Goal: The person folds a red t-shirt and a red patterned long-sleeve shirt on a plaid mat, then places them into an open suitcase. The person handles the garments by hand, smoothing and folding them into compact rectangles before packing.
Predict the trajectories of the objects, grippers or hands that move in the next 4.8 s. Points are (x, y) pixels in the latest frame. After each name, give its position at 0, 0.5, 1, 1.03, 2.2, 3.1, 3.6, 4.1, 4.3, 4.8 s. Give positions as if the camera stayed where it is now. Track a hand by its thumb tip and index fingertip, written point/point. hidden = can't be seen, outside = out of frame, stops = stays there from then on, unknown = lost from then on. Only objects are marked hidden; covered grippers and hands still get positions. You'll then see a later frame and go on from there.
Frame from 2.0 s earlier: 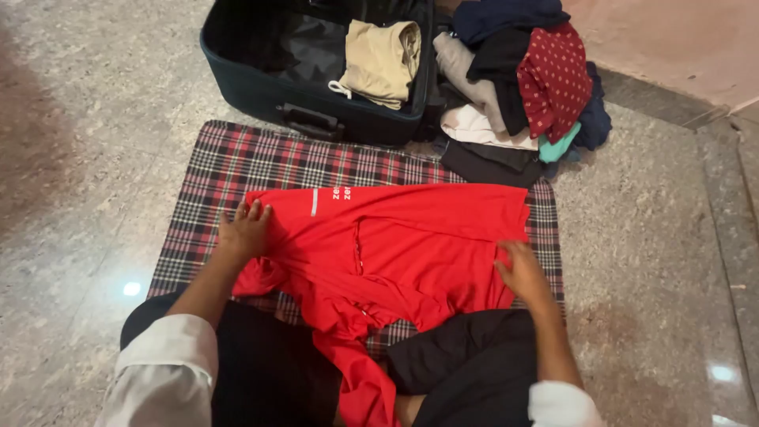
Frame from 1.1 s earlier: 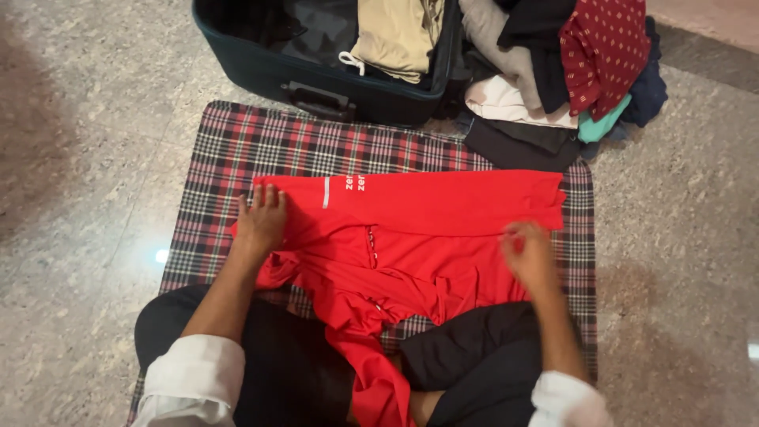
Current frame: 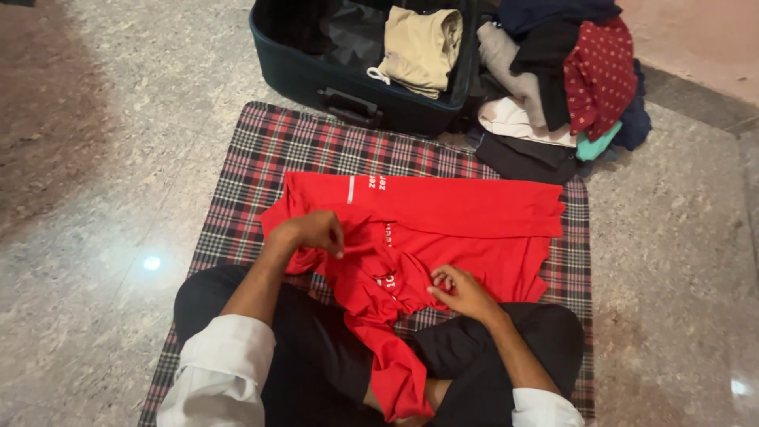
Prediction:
red Zomato t-shirt: (412, 241) (410, 241) (413, 243) (413, 244) (418, 233) (420, 225) (409, 200) (404, 201) (410, 188) (404, 218)
left hand: (338, 258)/(340, 252) (343, 242)/(341, 232) (333, 237)/(334, 235) (336, 233)/(338, 231) (327, 185)/(323, 179) (316, 172)/(316, 167) (290, 135)/(286, 135) (282, 133)/(276, 124) (280, 125)/(272, 111) (291, 252)/(305, 230)
right hand: (431, 290)/(436, 281) (444, 278)/(446, 278) (448, 288)/(456, 254) (447, 291)/(455, 254) (538, 221)/(543, 212) (535, 202)/(542, 193) (540, 177)/(546, 172) (527, 162)/(535, 165) (533, 160)/(556, 138) (364, 353)/(371, 322)

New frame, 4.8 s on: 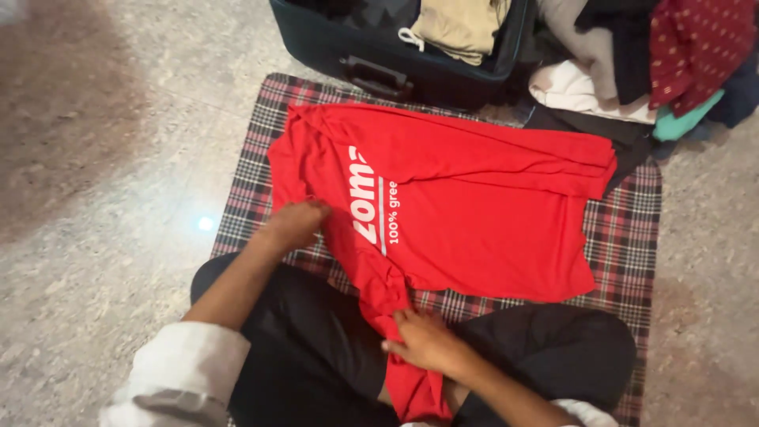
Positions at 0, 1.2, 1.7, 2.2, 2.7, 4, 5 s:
red Zomato t-shirt: (433, 202) (419, 203) (421, 179) (427, 169) (423, 177) (399, 199) (394, 196)
left hand: (314, 236)/(328, 213) (317, 255)/(318, 250) (289, 168)/(294, 166) (301, 152)/(305, 145) (307, 198)/(300, 195) (280, 205)/(281, 206) (313, 197)/(315, 184)
right hand: (384, 343)/(394, 311) (548, 273)/(552, 264) (589, 205)/(595, 202) (598, 187)/(611, 181) (494, 250)/(498, 241) (422, 330)/(428, 302) (542, 249)/(555, 236)

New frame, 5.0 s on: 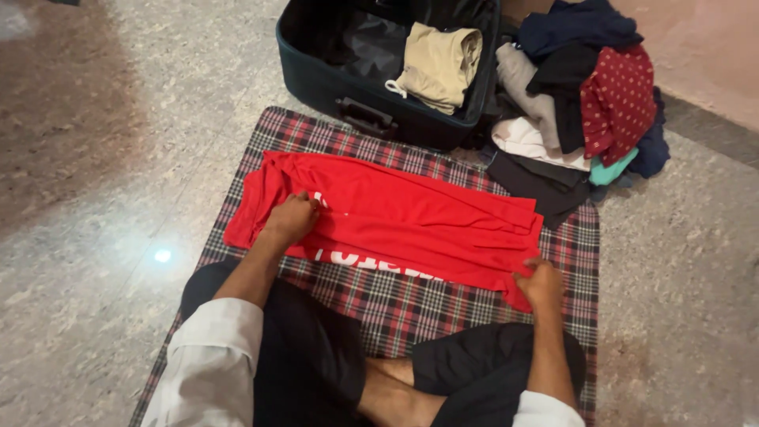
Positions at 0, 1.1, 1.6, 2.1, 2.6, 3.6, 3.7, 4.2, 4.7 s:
red Zomato t-shirt: (389, 223) (398, 225) (404, 221) (394, 225) (394, 224) (394, 227) (394, 227) (430, 230) (399, 221)
left hand: (317, 217)/(319, 207) (319, 229)/(321, 227) (304, 185)/(305, 183) (286, 215)/(283, 211) (274, 207)/(273, 209) (300, 219)/(292, 207) (301, 218)/(292, 206) (306, 217)/(299, 208) (307, 218)/(298, 211)
right hand: (516, 281)/(527, 269) (551, 261)/(559, 258) (563, 243)/(577, 232) (539, 275)/(540, 272) (541, 270)/(554, 263) (507, 257)/(522, 230) (513, 258)/(527, 230) (543, 266)/(561, 234) (505, 244)/(514, 232)

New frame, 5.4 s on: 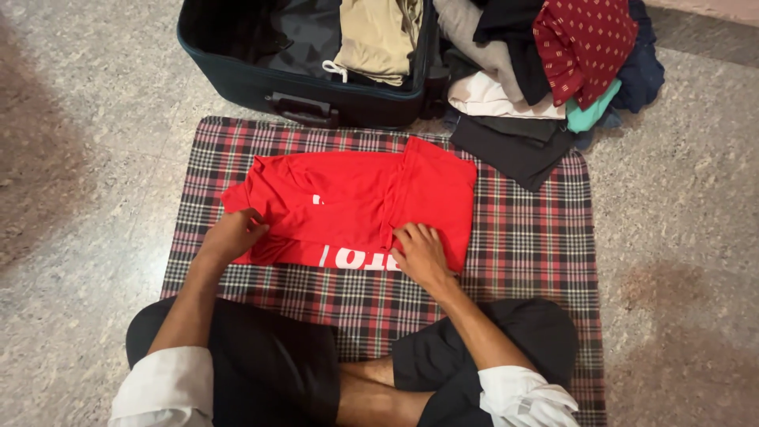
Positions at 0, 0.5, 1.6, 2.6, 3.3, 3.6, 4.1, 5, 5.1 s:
red Zomato t-shirt: (358, 210) (358, 208) (362, 211) (360, 213) (334, 217) (316, 217) (293, 216) (289, 211) (287, 212)
left hand: (265, 230)/(258, 223) (266, 227)/(259, 221) (425, 183)/(411, 174) (412, 173)/(405, 165) (386, 209)/(396, 200) (344, 204)/(354, 193) (235, 202)/(241, 206) (357, 215)/(327, 189) (350, 211)/(325, 187)
right hand: (392, 251)/(395, 230) (400, 260)/(402, 245) (453, 221)/(464, 215) (458, 221)/(469, 217) (418, 242)/(424, 197) (425, 229)/(433, 196) (421, 234)/(426, 209) stops

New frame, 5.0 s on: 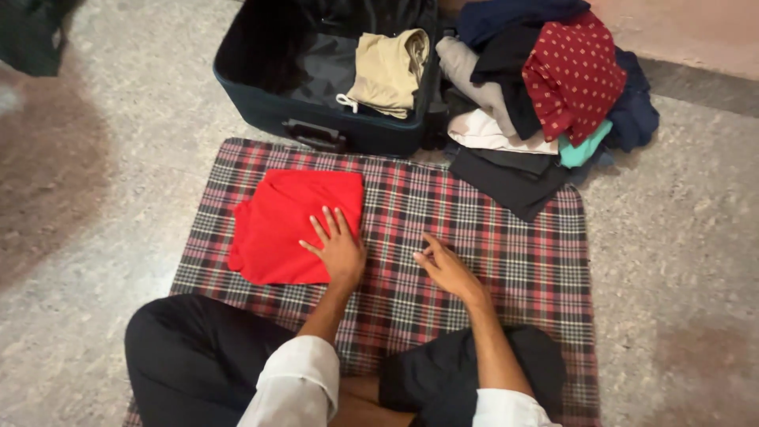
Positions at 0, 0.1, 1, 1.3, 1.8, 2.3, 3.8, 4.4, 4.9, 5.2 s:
red Zomato t-shirt: (299, 227) (296, 227) (385, 256) (384, 258) (477, 228) outside (281, 70) stops
dark red patterned long-sleeve shirt: (573, 76) (573, 76) (573, 76) (573, 76) (573, 76) (573, 76) (412, 276) (328, 287) (332, 220) (443, 226)
left hand: (361, 233)/(335, 208) (354, 229)/(333, 206) (317, 242)/(335, 235) (318, 272)/(312, 263) (358, 294)/(351, 271) (367, 285)/(364, 267) (384, 279)/(382, 262) (253, 252)/(270, 246) outside/(3, 214) (170, 230)/(168, 227)
right hand: (417, 256)/(426, 234) (417, 255)/(426, 234) (416, 251)/(431, 222) (418, 249)/(433, 209) (494, 214)/(497, 198) outside (405, 294)/(409, 266) (386, 313)/(399, 275) (555, 273)/(549, 250) (582, 281)/(576, 275)

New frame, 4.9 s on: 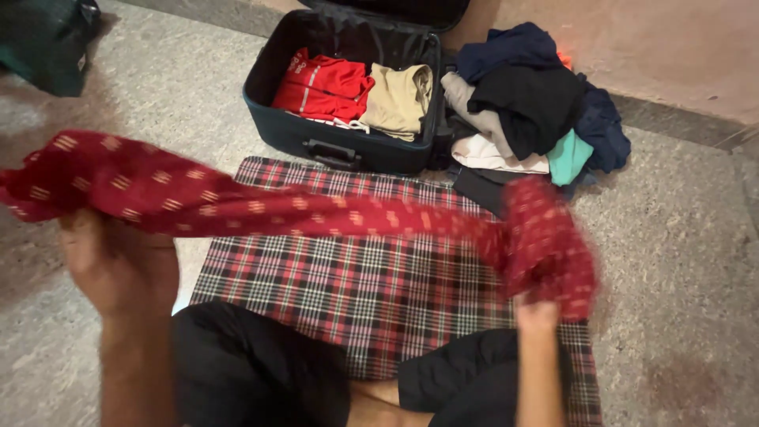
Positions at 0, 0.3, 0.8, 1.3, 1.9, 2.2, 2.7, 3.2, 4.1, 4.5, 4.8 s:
dark red patterned long-sleeve shirt: (362, 217) (445, 235) (425, 223) (422, 231) (432, 275) (437, 264) (415, 236) (403, 270) (447, 270) stops
left hand: (98, 216)/(104, 185) (200, 226)/(196, 224) (296, 235)/(290, 212) (287, 214)/(286, 212) (206, 242)/(215, 229) (210, 199)/(223, 190) (191, 243)/(220, 228) (205, 264)/(204, 252) (327, 247)/(329, 224) (330, 245)/(320, 240) (334, 246)/(319, 230)
right hand: (557, 270)/(550, 251) (579, 281)/(572, 277) (484, 269)/(499, 244) (520, 252)/(520, 245) (670, 296)/(668, 283) (680, 268)/(664, 251) (592, 305)/(579, 277) (555, 310)/(550, 292) (456, 295)/(455, 288) (458, 296)/(458, 290) (410, 293)/(414, 284)

